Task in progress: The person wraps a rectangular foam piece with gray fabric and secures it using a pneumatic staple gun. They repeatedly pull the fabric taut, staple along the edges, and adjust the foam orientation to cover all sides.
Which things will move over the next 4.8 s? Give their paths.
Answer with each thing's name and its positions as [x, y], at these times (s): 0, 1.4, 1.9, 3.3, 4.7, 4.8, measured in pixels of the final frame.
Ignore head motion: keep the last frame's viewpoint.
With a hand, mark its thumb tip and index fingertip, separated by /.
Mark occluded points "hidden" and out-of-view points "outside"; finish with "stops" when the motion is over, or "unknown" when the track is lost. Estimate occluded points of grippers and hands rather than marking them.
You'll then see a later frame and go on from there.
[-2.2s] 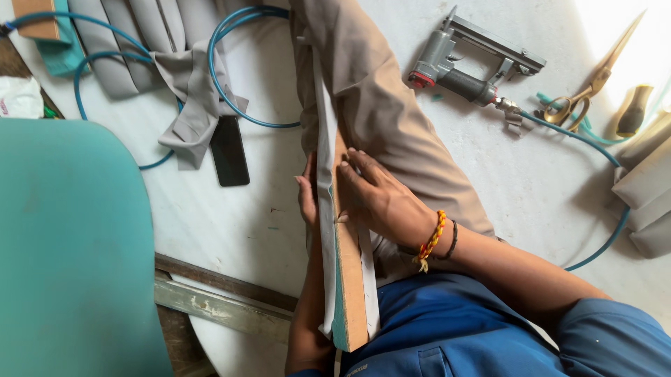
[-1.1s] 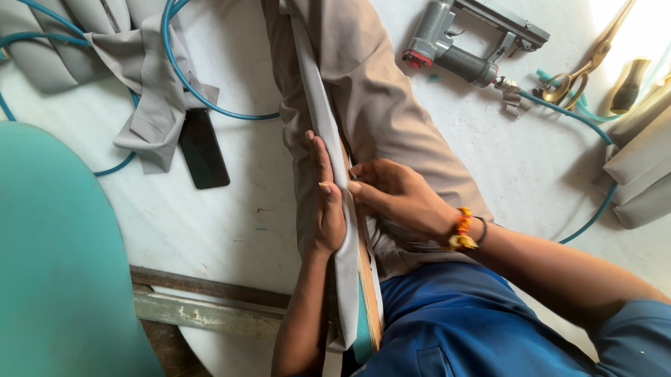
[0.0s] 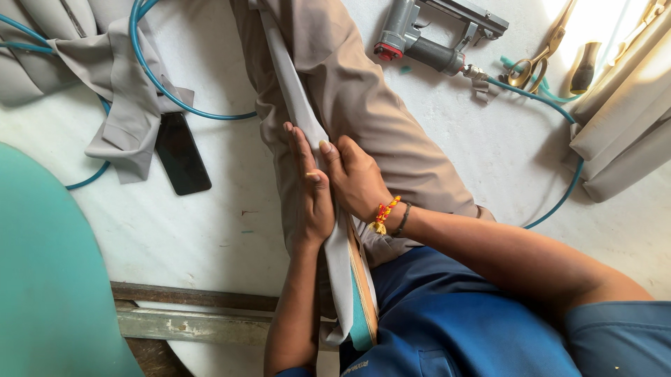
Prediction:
foam-padded wooden slat with gray fabric: [327, 183] [324, 173] [322, 168] [314, 171] [324, 174] [324, 173]
gray and red pneumatic staple gun: [435, 34] [435, 34] [429, 33] [374, 144] [410, 83] [399, 91]
left hand: [315, 175]/[294, 130] [330, 171]/[301, 131] [325, 171]/[298, 129] [324, 178]/[280, 134] [328, 172]/[304, 118] [328, 172]/[307, 119]
right hand: [325, 145]/[338, 162] [333, 158]/[336, 159] [416, 65]/[435, 44] [401, 173]/[393, 151] [429, 108]/[424, 98] [417, 116]/[413, 109]

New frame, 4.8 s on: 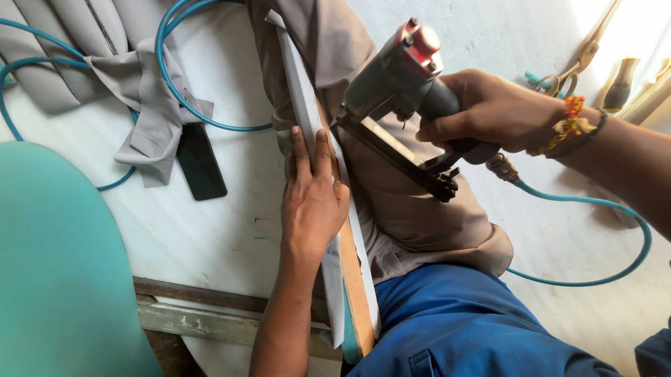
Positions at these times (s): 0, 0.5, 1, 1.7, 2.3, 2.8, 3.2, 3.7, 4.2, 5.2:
foam-padded wooden slat with gray fabric: [331, 183] [333, 182] [332, 191] [331, 181] [331, 180] [330, 191] [333, 180] [326, 202] [332, 188] [332, 164]
gray and red pneumatic staple gun: [409, 110] [388, 120] [395, 116] [398, 128] [393, 149] [473, 40] outside [459, 15] stops
left hand: [335, 182]/[316, 130] [337, 181]/[326, 139] [334, 181]/[305, 133] [341, 187]/[310, 144] [339, 189]/[337, 158] [352, 196]/[333, 154] [347, 235]/[328, 190] [349, 262]/[339, 216] [295, 240]/[328, 215] [310, 211]/[346, 191]
right hand: [426, 135]/[423, 125] [403, 148]/[405, 139] [404, 135]/[402, 123] [410, 153]/[414, 146] [410, 176]/[419, 169] [460, 65]/[470, 20] [421, 36]/[429, 0] [296, 133]/[282, 120] [355, 212]/[351, 190] [623, 58]/[641, 34]

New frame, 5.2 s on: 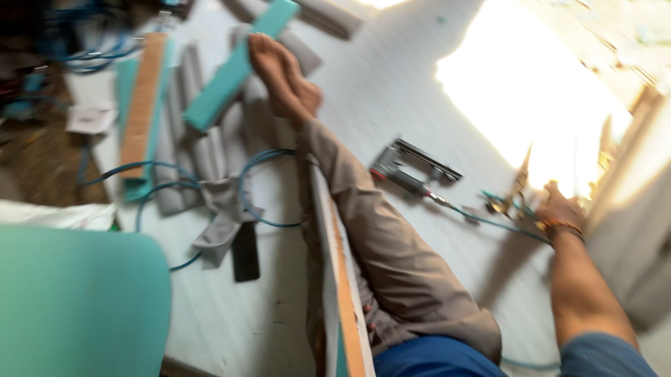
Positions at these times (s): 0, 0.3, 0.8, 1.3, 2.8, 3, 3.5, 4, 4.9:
foam-padded wooden slat with gray fabric: [340, 272] [338, 272] [339, 275] [334, 279] [334, 268] [335, 263] [333, 277] [326, 286] [322, 173]
black and yellow screwdriver: [554, 194] [541, 172] [485, 137] [467, 134] hidden hidden hidden hidden [463, 123]
left hand: [320, 311]/[352, 298] [325, 316]/[356, 300] [329, 314]/[369, 306] [326, 327]/[362, 313] [318, 294]/[325, 271] [331, 299]/[327, 273] [296, 333]/[320, 296] [301, 355]/[333, 322] [320, 201]/[295, 175]
right hand: [541, 195]/[547, 181] [527, 192]/[529, 166] [475, 152]/[480, 133] [465, 155]/[460, 140] [349, 261]/[347, 248] [348, 261]/[346, 248] [356, 295]/[345, 275] [349, 294]/[338, 269] [322, 150]/[306, 150]

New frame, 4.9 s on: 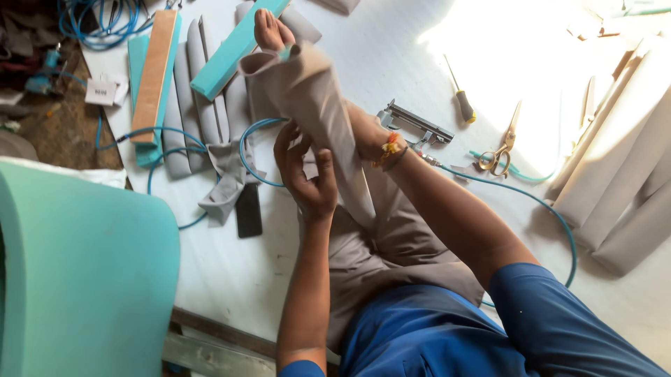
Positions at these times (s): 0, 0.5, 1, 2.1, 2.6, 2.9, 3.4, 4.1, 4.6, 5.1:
foam-padded wooden slat with gray fabric: [327, 131] [288, 136] [274, 111] [227, 108] [252, 115] [244, 114] [243, 115] [247, 121] [240, 97] [244, 94]
left hand: [327, 146]/[306, 125] [262, 109]/[268, 107] [245, 89]/[250, 85] [171, 102]/[179, 98] [198, 92]/[207, 106] [187, 97]/[199, 111] [198, 94]/[204, 112] [181, 104]/[195, 119] [175, 103]/[189, 107] [174, 109]/[181, 75]
right hand: [327, 115]/[312, 116] [316, 120]/[309, 133] [304, 130]/[294, 143] [289, 160]/[302, 123] [300, 164]/[303, 133] [290, 158]/[289, 122] [270, 140]/[266, 107] [285, 119]/[269, 127] [239, 102]/[237, 60] [214, 115]/[203, 66]

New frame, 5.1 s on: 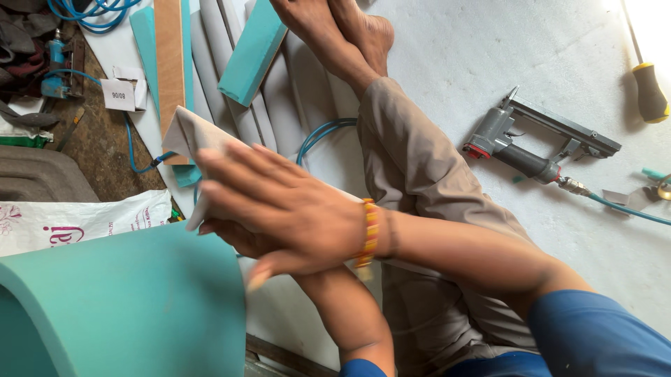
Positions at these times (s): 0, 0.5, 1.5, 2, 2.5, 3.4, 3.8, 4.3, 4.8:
foam-padded wooden slat with gray fabric: [299, 199] [305, 202] [345, 193] [350, 189] [366, 187] [403, 184] [418, 195] [480, 175] [507, 183]
gray and red pneumatic staple gun: [533, 139] [533, 139] [533, 139] [533, 139] [533, 139] [533, 139] [533, 129] outside outside
left hand: [207, 258]/[204, 181] [207, 232]/[221, 171] [270, 158]/[285, 121] [281, 138]/[315, 135] [287, 126]/[320, 120] [389, 83]/[280, 43] [394, 72]/[331, 39] [525, 39]/outside [623, 30]/outside
right hand: [265, 274]/[233, 174] [318, 220]/[287, 147] [310, 219]/[288, 123] [326, 179]/[293, 79] [301, 99]/[294, 63] [516, 84]/[523, 66] [504, 155]/[525, 143] outside outside

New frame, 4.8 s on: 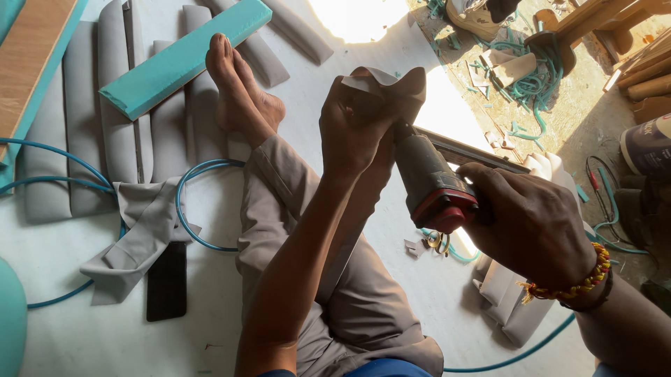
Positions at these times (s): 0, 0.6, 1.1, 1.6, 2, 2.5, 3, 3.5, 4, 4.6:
foam-padded wooden slat with gray fabric: [362, 183] [355, 171] [298, 174] [230, 174] [239, 179] [213, 191] [213, 192] [226, 174] [233, 185] [240, 190]
gray and red pneumatic staple gun: [446, 178] [453, 188] [395, 215] [386, 210] [386, 224] stops
left hand: [402, 103]/[372, 83] [380, 94]/[358, 79] [251, 98]/[222, 78] [218, 196]/[218, 190] [215, 189]/[218, 201] [178, 189]/[185, 199] [156, 214]/[178, 207] [178, 212]/[204, 184] [197, 194]/[206, 179] [208, 186]/[230, 185]
right hand: [455, 205]/[463, 172] [464, 218]/[479, 188] [380, 235]/[389, 221] [363, 221]/[366, 213] [288, 190]/[273, 184] [256, 204]/[237, 215] [262, 190]/[221, 173] [250, 221]/[246, 143] [222, 224]/[210, 166] [232, 260]/[224, 175]

